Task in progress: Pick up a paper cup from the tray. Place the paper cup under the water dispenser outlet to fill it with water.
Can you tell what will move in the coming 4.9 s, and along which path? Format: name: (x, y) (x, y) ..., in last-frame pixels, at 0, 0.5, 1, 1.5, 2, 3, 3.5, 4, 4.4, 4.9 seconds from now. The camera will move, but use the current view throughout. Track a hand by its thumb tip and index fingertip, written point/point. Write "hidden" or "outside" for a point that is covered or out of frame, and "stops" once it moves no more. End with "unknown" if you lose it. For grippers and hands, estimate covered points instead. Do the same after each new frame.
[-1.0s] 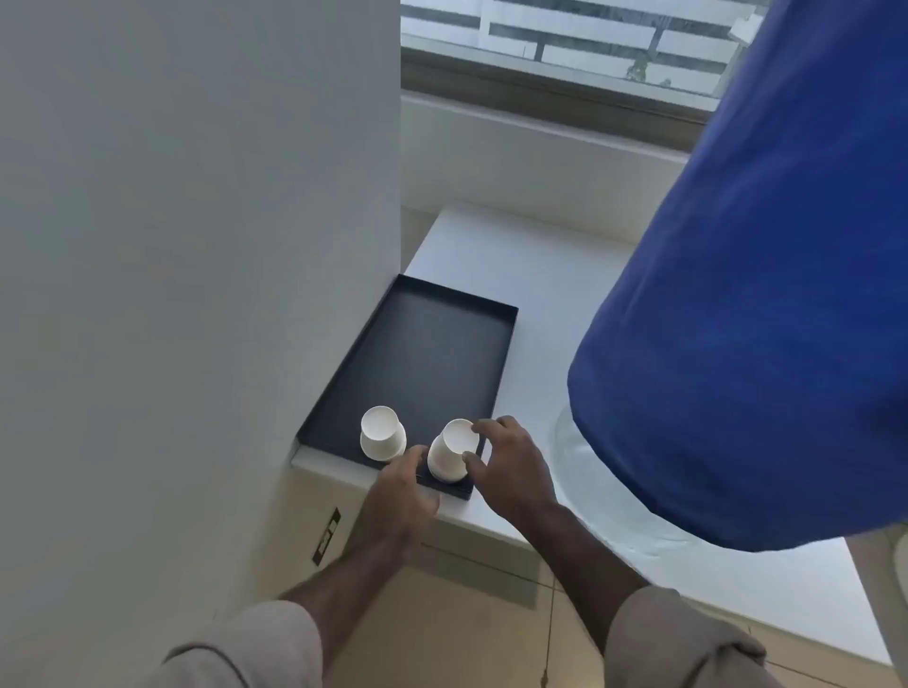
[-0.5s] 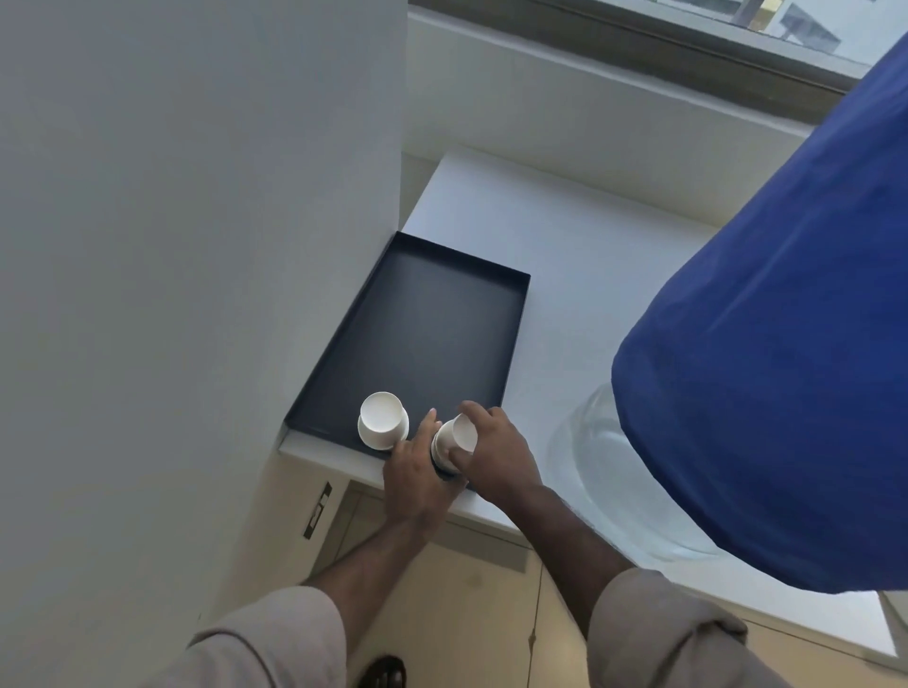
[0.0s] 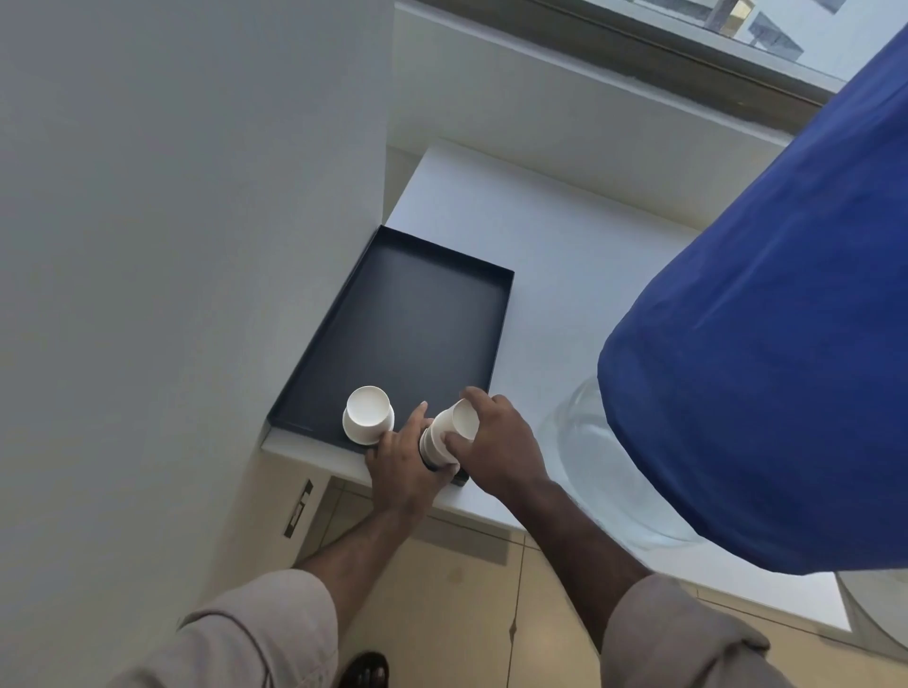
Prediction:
white paper cup: (453, 431) (502, 410) (552, 509) (576, 565) (561, 593) (580, 579) stops
white dispenser tap lever: hidden (632, 609) (632, 606) (632, 604) (632, 603) (629, 585) stops
left hand: (460, 463)/(420, 406) (450, 498)/(412, 408) (586, 571)/(536, 464) (609, 601)/(575, 534) (574, 626)/(557, 570) (599, 606)/(573, 553) (601, 608)/(576, 553) (602, 607)/(577, 552) (603, 606)/(578, 554) (605, 607)/(583, 557)
right hand: (449, 432)/(462, 396) (516, 398)/(522, 385) (588, 487)/(520, 511) (656, 562)/(630, 572) (631, 625)/(623, 585) (633, 581)/(619, 574) (632, 584)/(621, 576) (634, 585)/(621, 577) stops

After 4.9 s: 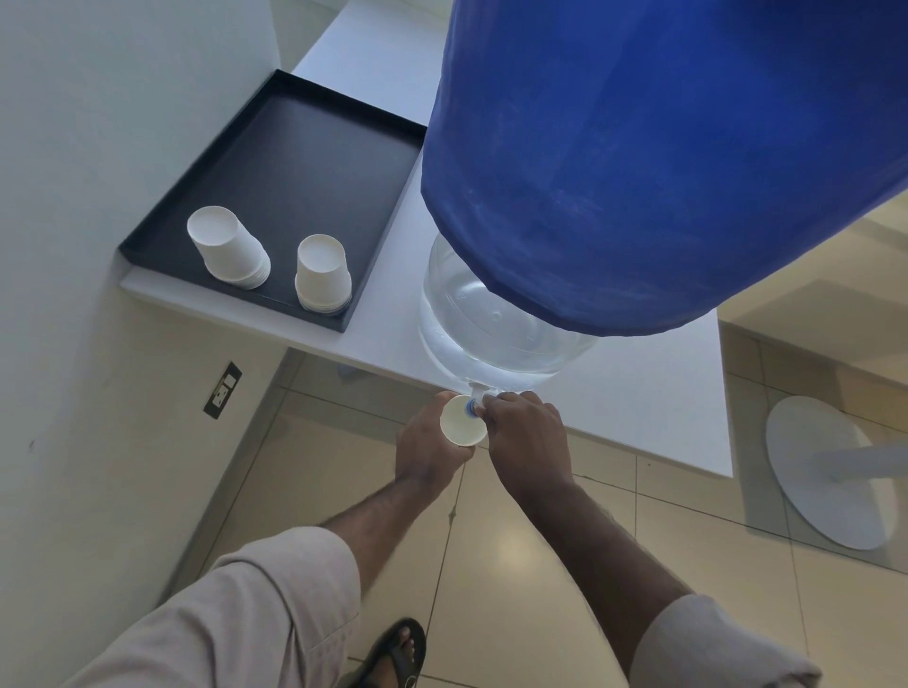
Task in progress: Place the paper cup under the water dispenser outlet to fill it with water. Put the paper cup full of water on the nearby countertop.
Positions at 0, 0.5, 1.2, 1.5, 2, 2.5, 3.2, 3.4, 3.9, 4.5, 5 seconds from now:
white paper cup: (463, 421) (461, 421) (461, 422) (460, 422) (461, 427) (459, 425) (461, 460) (484, 467) (605, 483) (687, 420) (663, 408)
left hand: (479, 445)/(462, 400) (479, 445)/(460, 399) (483, 445)/(462, 399) (479, 445)/(461, 401) (473, 448)/(461, 405) (477, 442)/(458, 402) (485, 487)/(458, 436) (511, 498)/(483, 440) (630, 534)/(616, 468) (684, 457)/(691, 402) (658, 434)/(667, 392)
right hand: (492, 406)/(484, 409) (489, 406)/(483, 407) (484, 425)/(485, 399) (487, 434)/(487, 402) (491, 441)/(491, 419) (479, 440)/(473, 417) (484, 480)/(483, 450) (512, 490)/(510, 457) (642, 519)/(634, 473) (721, 456)/(720, 420) (692, 432)/(693, 407)

